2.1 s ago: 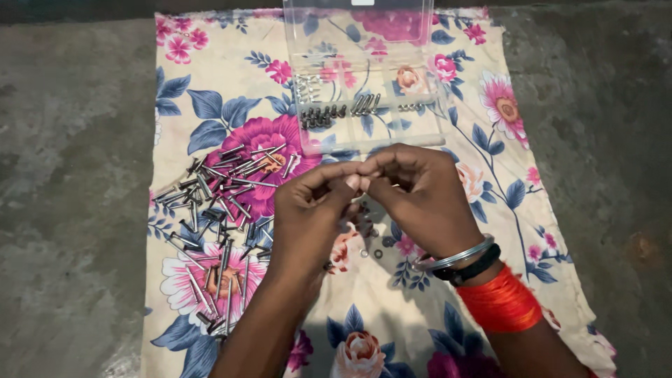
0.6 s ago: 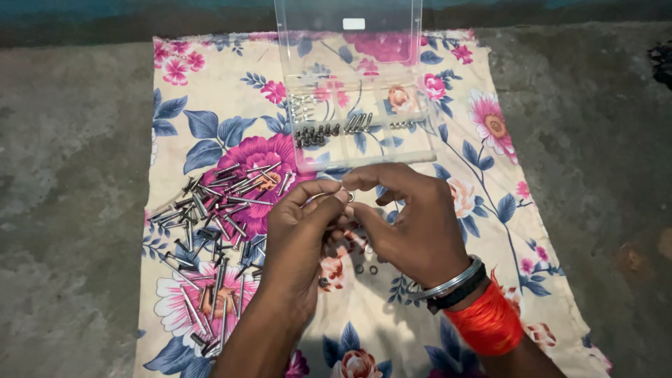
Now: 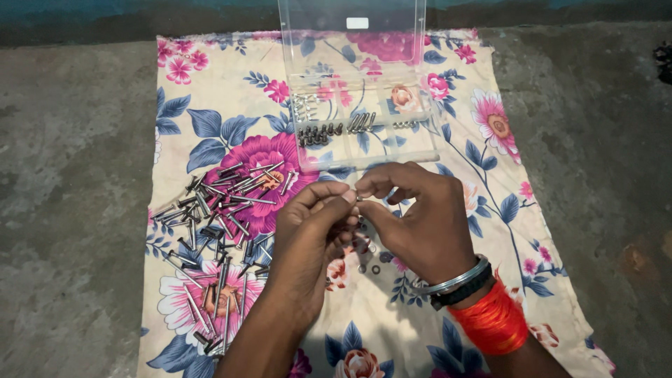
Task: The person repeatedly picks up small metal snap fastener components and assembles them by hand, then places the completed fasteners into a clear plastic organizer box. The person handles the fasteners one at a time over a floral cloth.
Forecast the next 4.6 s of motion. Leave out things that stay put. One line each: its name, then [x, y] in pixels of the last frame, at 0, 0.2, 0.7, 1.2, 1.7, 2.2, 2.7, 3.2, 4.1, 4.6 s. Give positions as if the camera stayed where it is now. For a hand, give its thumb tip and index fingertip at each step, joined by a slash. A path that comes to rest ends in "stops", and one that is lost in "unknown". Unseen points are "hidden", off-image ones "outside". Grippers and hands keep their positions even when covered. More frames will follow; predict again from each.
left hand: [347, 199]/[346, 193] [343, 197]/[344, 193] [342, 191]/[348, 194] [347, 193]/[352, 194] [348, 197]/[353, 193] [349, 196]/[358, 197] [344, 193]/[358, 194] [342, 193]/[356, 200] [348, 196]/[361, 200] [343, 195]/[359, 195]

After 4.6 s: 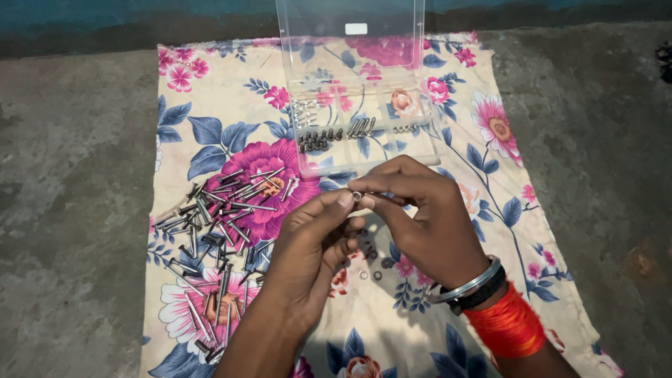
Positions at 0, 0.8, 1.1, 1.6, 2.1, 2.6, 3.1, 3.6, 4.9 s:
small silver ring fastener: [357, 195] [355, 196] [354, 197] [357, 196] [358, 199] [367, 199] [437, 142] [422, 133] [430, 127]
left hand: [344, 198]/[360, 199] [343, 195]/[362, 203] [342, 196]/[360, 203] [346, 195]/[362, 210] [350, 198]/[361, 210] [355, 203]/[367, 211] [355, 205]/[369, 212] [354, 206]/[369, 215] [354, 213]/[360, 224]
right hand: [370, 203]/[354, 184] [366, 204]/[352, 185] [365, 205]/[353, 187] [367, 205]/[360, 189] [366, 205]/[357, 190] [373, 208]/[370, 195] [441, 145]/[445, 135] [429, 140]/[428, 131] [435, 137]/[435, 130]

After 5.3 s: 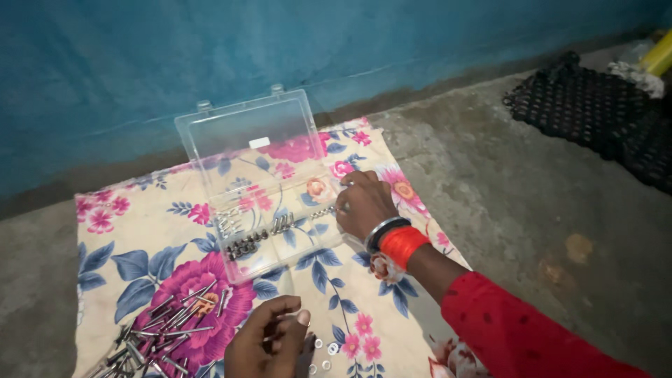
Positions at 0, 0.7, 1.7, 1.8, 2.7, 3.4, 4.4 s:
small silver ring fastener: hidden hidden hidden hidden hidden [300, 316] [282, 305]
left hand: [305, 315]/[295, 306] [310, 328]/[292, 313] [299, 311]/[299, 307] [306, 317]/[295, 302] [319, 318]/[299, 300] [276, 328]/[269, 305] [275, 315]/[282, 301]
right hand: [342, 213]/[340, 211] [338, 214]/[336, 211] [341, 213]/[338, 199] [336, 223]/[337, 205] [328, 225]/[334, 199] [307, 321]/[304, 308] [285, 316]/[284, 298]

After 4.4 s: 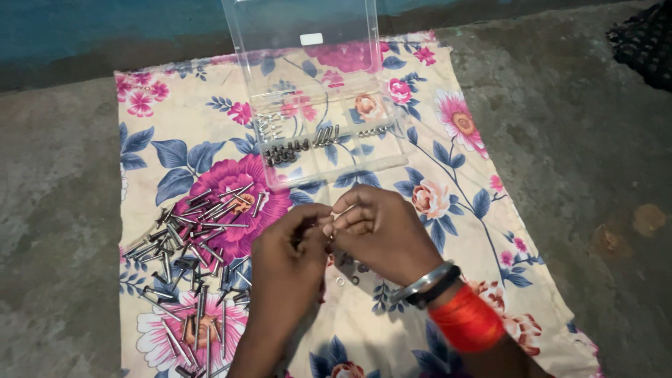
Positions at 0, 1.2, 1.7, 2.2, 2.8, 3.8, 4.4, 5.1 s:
small silver ring fastener: [332, 224] [321, 217] [321, 216] [320, 213] [320, 216] [319, 209] stops
left hand: [323, 232]/[330, 220] [313, 212]/[321, 208] [312, 210]/[316, 212] [310, 213]/[314, 205] [310, 211]/[313, 209] [313, 214]/[321, 208] [312, 214]/[323, 219] [311, 217]/[322, 217]
right hand: [335, 233]/[335, 216] [322, 220]/[316, 207] [323, 220]/[320, 207] [323, 222]/[314, 202] [323, 220]/[321, 208] [335, 215]/[321, 197] [330, 216]/[319, 199] [334, 219]/[314, 201]

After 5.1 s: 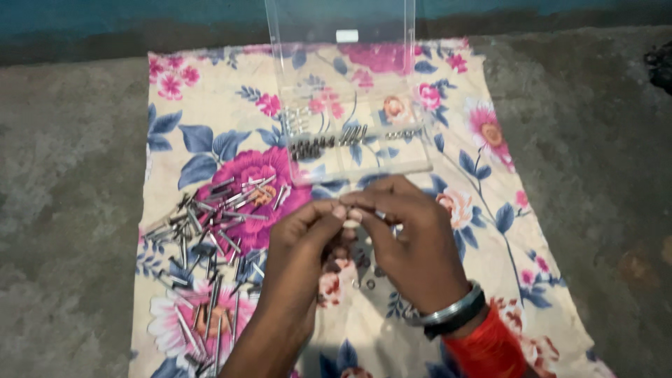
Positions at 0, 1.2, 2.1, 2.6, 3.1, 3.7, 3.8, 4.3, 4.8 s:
left hand: [339, 215]/[350, 217] [333, 211]/[349, 216] [340, 213]/[356, 218] [341, 208]/[357, 220] [345, 212]/[357, 222] [345, 211]/[355, 222] [346, 210]/[357, 223] [341, 208]/[355, 223] [327, 203]/[347, 217]

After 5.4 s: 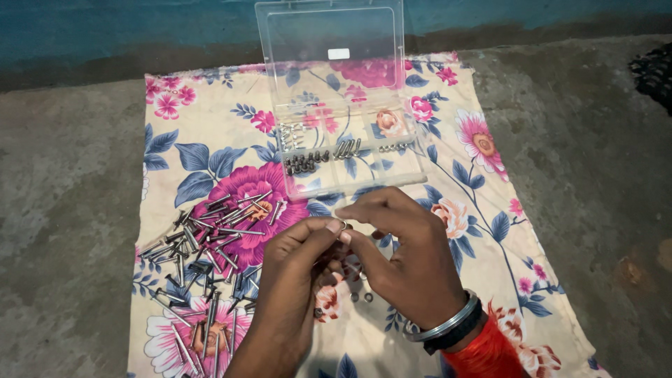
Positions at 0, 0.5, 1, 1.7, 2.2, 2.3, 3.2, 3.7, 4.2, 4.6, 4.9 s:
small silver ring fastener: [345, 225] [345, 226] [346, 227] [394, 190] [408, 157] [406, 155] [409, 156] [410, 160] [409, 155] [411, 151] [413, 146]
right hand: [349, 232]/[341, 211] [347, 233]/[349, 217] [351, 231]/[351, 216] [392, 200]/[396, 185] [409, 160]/[412, 153] [408, 160]/[410, 153] [416, 163]/[410, 153] [421, 171]/[415, 165] [420, 165]/[422, 159] [421, 163]/[416, 155] [424, 170]/[418, 154]

